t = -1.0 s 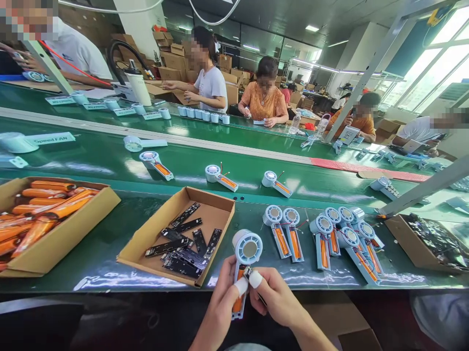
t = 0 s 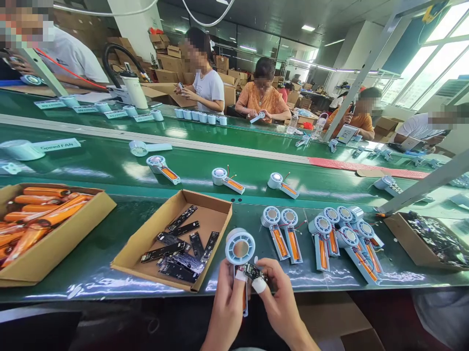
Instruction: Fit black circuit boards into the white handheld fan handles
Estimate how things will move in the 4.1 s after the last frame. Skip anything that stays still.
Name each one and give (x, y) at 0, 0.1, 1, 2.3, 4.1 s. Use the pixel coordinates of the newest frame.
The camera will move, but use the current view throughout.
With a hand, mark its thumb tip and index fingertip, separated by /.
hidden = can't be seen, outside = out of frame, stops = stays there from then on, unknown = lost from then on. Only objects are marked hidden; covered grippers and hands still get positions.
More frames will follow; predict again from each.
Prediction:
white handheld fan: (240, 262) (241, 262) (241, 253) (243, 236) (243, 236)
black circuit board: (258, 275) (259, 276) (244, 280) (253, 252) (253, 252)
white handheld fan: (275, 229) (275, 229) (275, 229) (277, 231) (269, 261)
left hand: (240, 269)/(239, 259) (240, 269)/(239, 257) (235, 257)/(237, 251) (199, 223)/(201, 220) (251, 275)/(250, 280)
right hand: (254, 281)/(252, 272) (257, 278)/(253, 265) (239, 309)/(242, 252) (283, 240)/(269, 233) (261, 267)/(255, 267)

